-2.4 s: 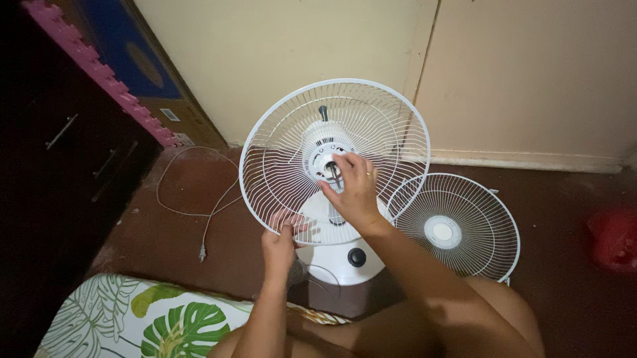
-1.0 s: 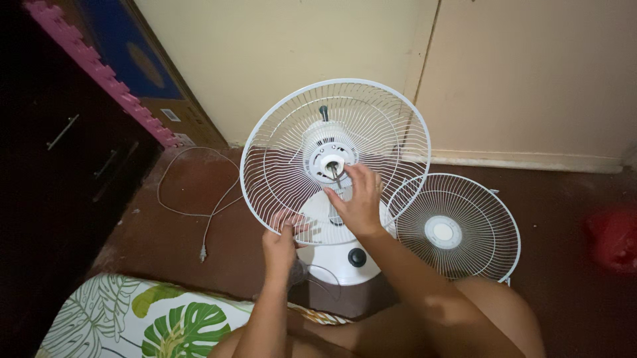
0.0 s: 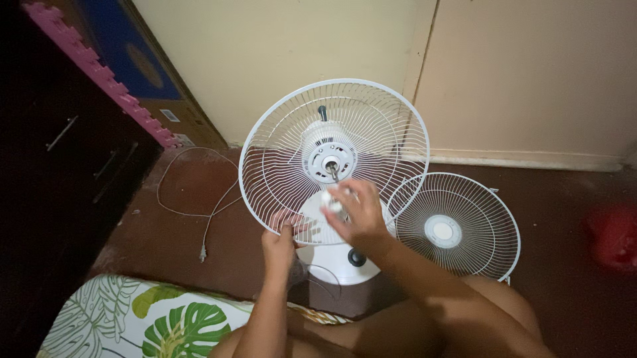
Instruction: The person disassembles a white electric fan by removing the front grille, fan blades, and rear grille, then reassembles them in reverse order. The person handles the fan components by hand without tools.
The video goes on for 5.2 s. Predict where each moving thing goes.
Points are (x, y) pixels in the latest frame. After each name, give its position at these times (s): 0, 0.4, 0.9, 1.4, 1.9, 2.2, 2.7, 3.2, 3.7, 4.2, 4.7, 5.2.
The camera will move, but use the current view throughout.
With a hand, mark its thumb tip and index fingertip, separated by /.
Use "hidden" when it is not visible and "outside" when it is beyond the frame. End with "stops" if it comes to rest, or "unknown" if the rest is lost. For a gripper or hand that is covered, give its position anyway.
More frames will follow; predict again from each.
white wire rear fan grille with open hub: (330, 162) (330, 161) (331, 163) (330, 163) (329, 162) (330, 163) (332, 163) (332, 166) (333, 181) (240, 226) (244, 238) (267, 239)
white plastic grille lock nut: (334, 202) (328, 313) hidden hidden hidden (338, 251) stops
left hand: (287, 222)/(290, 210) (288, 220)/(290, 208) (288, 220)/(290, 210) (287, 221)/(289, 209) (288, 220)/(290, 209) (288, 220)/(290, 208) (290, 220)/(290, 208) (288, 225)/(291, 213) (280, 246)/(285, 235) (209, 303)/(210, 289) (211, 296)/(214, 294) (224, 280)/(226, 279)
right hand: (323, 211)/(330, 191) (338, 323)/(323, 305) (328, 251)/(329, 246) (330, 245)/(332, 241) (331, 250)/(328, 234) (363, 228)/(359, 212) (427, 181)/(415, 182) (412, 193)/(407, 185) (425, 215)/(418, 202) (347, 244)/(340, 223) (308, 238)/(305, 231) (316, 238)/(315, 234)

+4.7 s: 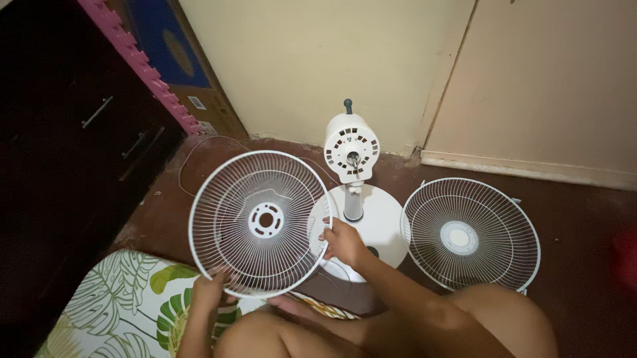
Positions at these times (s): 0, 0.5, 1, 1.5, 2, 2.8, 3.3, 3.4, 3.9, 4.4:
white wire rear fan grille with open hub: (265, 221) (286, 225) (289, 235) stops
left hand: (225, 276)/(227, 275) (238, 263)/(240, 262) (245, 270)/(237, 252) (247, 271)/(248, 275) (248, 272)/(245, 270) (276, 271)/(274, 240) (267, 265)/(269, 234) (261, 251)/(255, 224) (229, 223)/(231, 225) (235, 244)/(221, 242)
right hand: (325, 229)/(321, 222) (331, 230)/(330, 227) (332, 236)/(331, 240) (331, 237)/(335, 244) (334, 236)/(343, 233) (475, 233)/(449, 209) (454, 230)/(438, 211) (421, 224)/(416, 208) (341, 215)/(342, 218) (328, 233)/(335, 240)

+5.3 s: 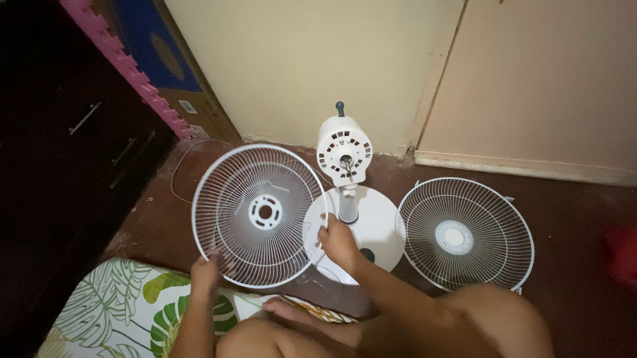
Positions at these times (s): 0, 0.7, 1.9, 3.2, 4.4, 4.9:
white wire rear fan grille with open hub: (264, 213) (272, 173) (351, 158) stops
white plastic grille lock nut: (349, 248) (349, 248) (349, 248) (349, 248) hidden (340, 266)
left hand: (218, 249)/(222, 249) (203, 227)/(203, 217) (278, 198)/(280, 186) (299, 207)/(300, 198) stops
right hand: (322, 226)/(321, 217) (372, 211)/(372, 198) (421, 188)/(416, 182) (415, 179)/(412, 177) (346, 244)/(344, 239) (343, 279)/(338, 258)

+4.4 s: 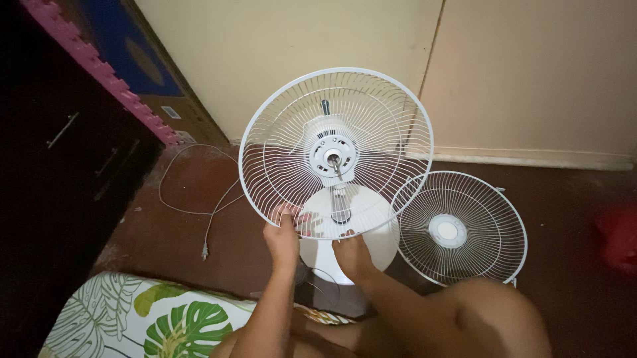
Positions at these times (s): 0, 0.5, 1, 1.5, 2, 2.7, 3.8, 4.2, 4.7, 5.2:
white plastic grille lock nut: hidden (333, 268) (342, 176) (334, 160) stops
right hand: (339, 245)/(338, 240) (337, 281)/(330, 260) (342, 191)/(345, 165) (334, 173)/(335, 149) (333, 174)/(337, 150) (333, 174)/(332, 150) (323, 178)/(345, 152) (326, 171)/(340, 150) (335, 176)/(327, 149) (323, 176)/(345, 150)

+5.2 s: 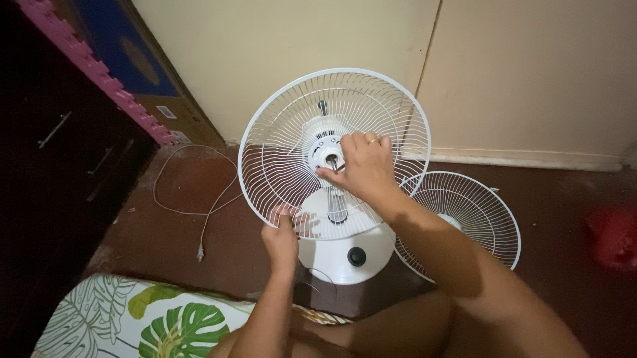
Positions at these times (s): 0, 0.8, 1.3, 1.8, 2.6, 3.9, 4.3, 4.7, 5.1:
right hand: (321, 176)/(343, 151) (323, 178)/(330, 144) (322, 170)/(343, 158) (334, 174)/(332, 153) (321, 169)/(340, 152) (328, 172)/(338, 151) (318, 165)/(343, 152) (327, 172)/(340, 153) (323, 174)/(343, 146)

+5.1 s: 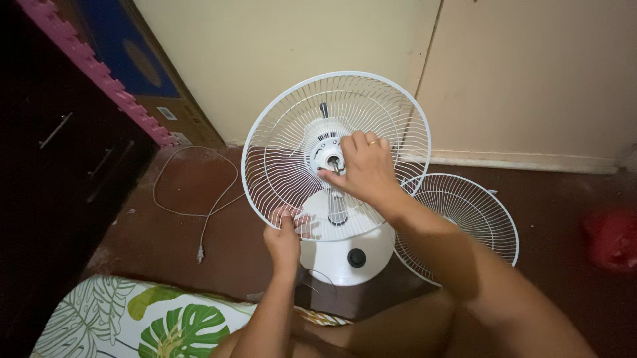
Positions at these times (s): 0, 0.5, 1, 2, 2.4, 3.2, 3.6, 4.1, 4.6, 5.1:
right hand: (323, 175)/(343, 148) (321, 169)/(340, 155) (332, 179)/(331, 156) (320, 170)/(341, 157) (323, 178)/(332, 148) (328, 179)/(329, 148) (320, 175)/(341, 160) (333, 175)/(330, 154) (318, 170)/(341, 155) (332, 176)/(340, 158)

